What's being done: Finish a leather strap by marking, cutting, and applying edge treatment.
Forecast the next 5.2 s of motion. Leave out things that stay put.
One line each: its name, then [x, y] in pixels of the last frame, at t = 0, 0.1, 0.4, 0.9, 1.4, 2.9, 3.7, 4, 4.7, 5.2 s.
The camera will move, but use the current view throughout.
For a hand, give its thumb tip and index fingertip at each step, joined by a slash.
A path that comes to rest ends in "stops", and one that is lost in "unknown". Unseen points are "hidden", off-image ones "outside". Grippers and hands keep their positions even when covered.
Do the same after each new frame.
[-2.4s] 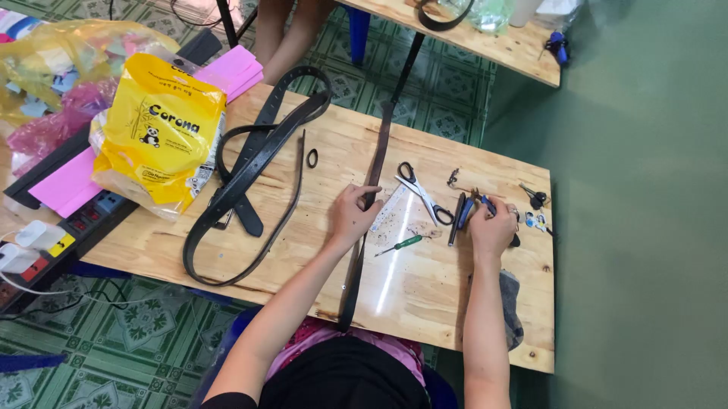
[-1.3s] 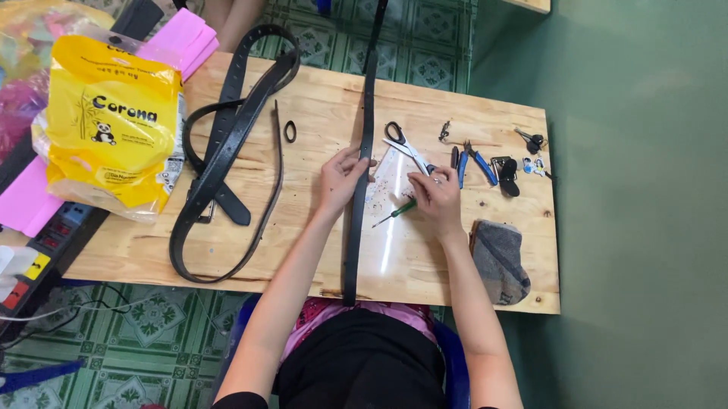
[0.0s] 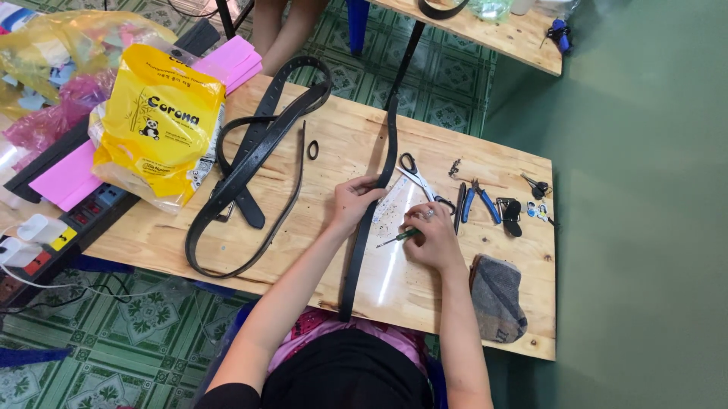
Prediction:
green-handled screwdriver: [399, 236] [397, 236] [402, 221] [415, 205] [417, 201] [410, 205] [405, 204] stops
left hand: [388, 193]/[378, 175] [385, 187]/[373, 170] [379, 184]/[373, 171] [385, 182]/[385, 183] stops
right hand: [412, 237]/[406, 229] [409, 237]/[405, 231] [411, 223]/[408, 217] [425, 211]/[420, 202] [427, 210]/[420, 201] [412, 210]/[412, 204] [408, 210]/[406, 204] [403, 211]/[403, 203] [402, 214]/[407, 210] [403, 211]/[408, 210]

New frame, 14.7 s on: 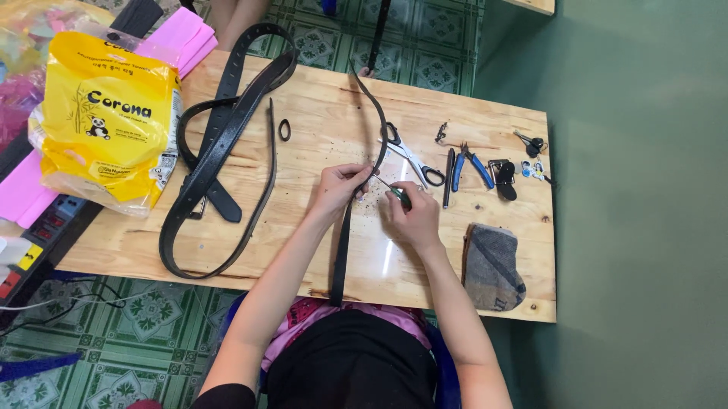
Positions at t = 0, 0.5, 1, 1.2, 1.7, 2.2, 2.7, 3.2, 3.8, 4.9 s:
left hand: [373, 168]/[373, 168] [377, 172]/[376, 170] [375, 170]/[374, 170] [373, 169]/[372, 169] [373, 167]/[373, 168] [373, 167]/[374, 169] [374, 170]/[374, 172] [375, 167]/[376, 170] [388, 185]/[387, 178] [357, 160]/[358, 173]
right hand: [385, 193]/[390, 187] [393, 184]/[390, 200] [395, 187]/[387, 199] [387, 192]/[393, 190] [388, 193]/[393, 189] [388, 193]/[390, 191] [387, 196]/[381, 198] [395, 189]/[384, 211] [389, 194]/[387, 189] [387, 193]/[393, 195]

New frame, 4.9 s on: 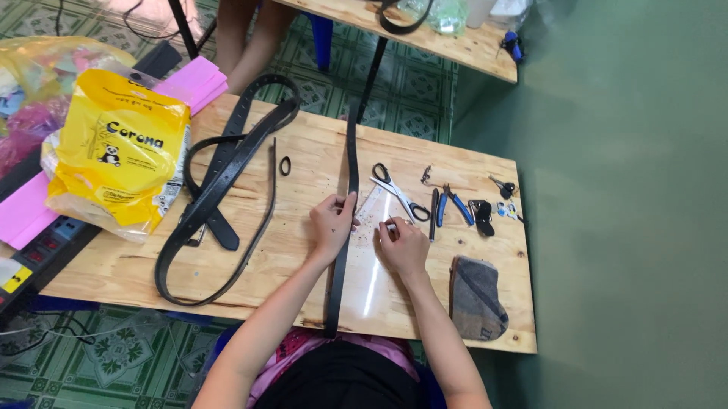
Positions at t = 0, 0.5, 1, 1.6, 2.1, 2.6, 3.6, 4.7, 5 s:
narrow black leather strap: [346, 218] [353, 215] [354, 212] [365, 213] [358, 211] [358, 212] [357, 208] stops
left hand: [354, 193]/[354, 205] [345, 203]/[357, 205] [348, 200]/[358, 194] [363, 202]/[370, 198] [358, 198]/[364, 197] [365, 200]/[366, 193] [360, 194]/[360, 191] [352, 200]/[355, 191] [355, 198]/[356, 186]
right hand: [379, 225]/[385, 227] [392, 228]/[392, 211] [381, 223]/[378, 215] [378, 226]/[372, 202] [376, 222]/[369, 218] [378, 218]/[383, 224] [379, 221]/[380, 220] [356, 250]/[350, 246] [350, 255]/[340, 253]

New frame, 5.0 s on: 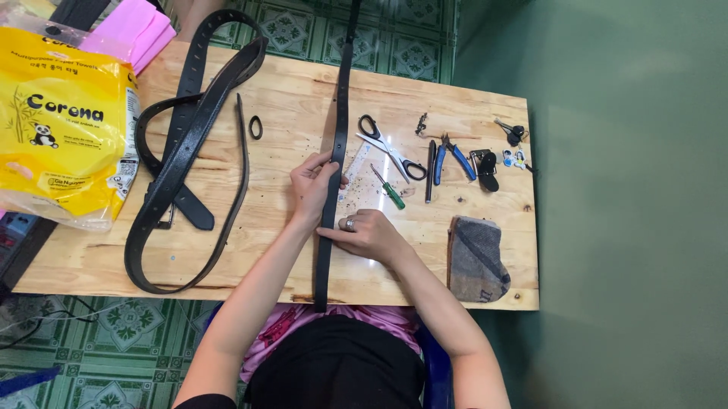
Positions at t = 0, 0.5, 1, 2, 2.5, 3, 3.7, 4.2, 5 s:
narrow black leather strap: [336, 174] [355, 183] [330, 181] [324, 178] stops
clear plastic ruler: [355, 169] [355, 169] [355, 169] [355, 169] [355, 169] [357, 170] [371, 168] [358, 170] [376, 160]
left hand: [337, 163]/[337, 149] [354, 177]/[353, 169] [335, 155]/[332, 147] [328, 165]/[331, 143] [325, 167]/[327, 144] [323, 168]/[327, 145] [325, 168]/[328, 145] [323, 167]/[327, 143] [343, 162]/[331, 149]
right hand: [332, 233]/[321, 231] [356, 207]/[340, 206] [328, 243]/[318, 234] [366, 193]/[363, 187] [341, 210]/[351, 190] [343, 208]/[342, 195] [377, 187]/[375, 182] [379, 188]/[377, 180] [377, 184]/[379, 177]

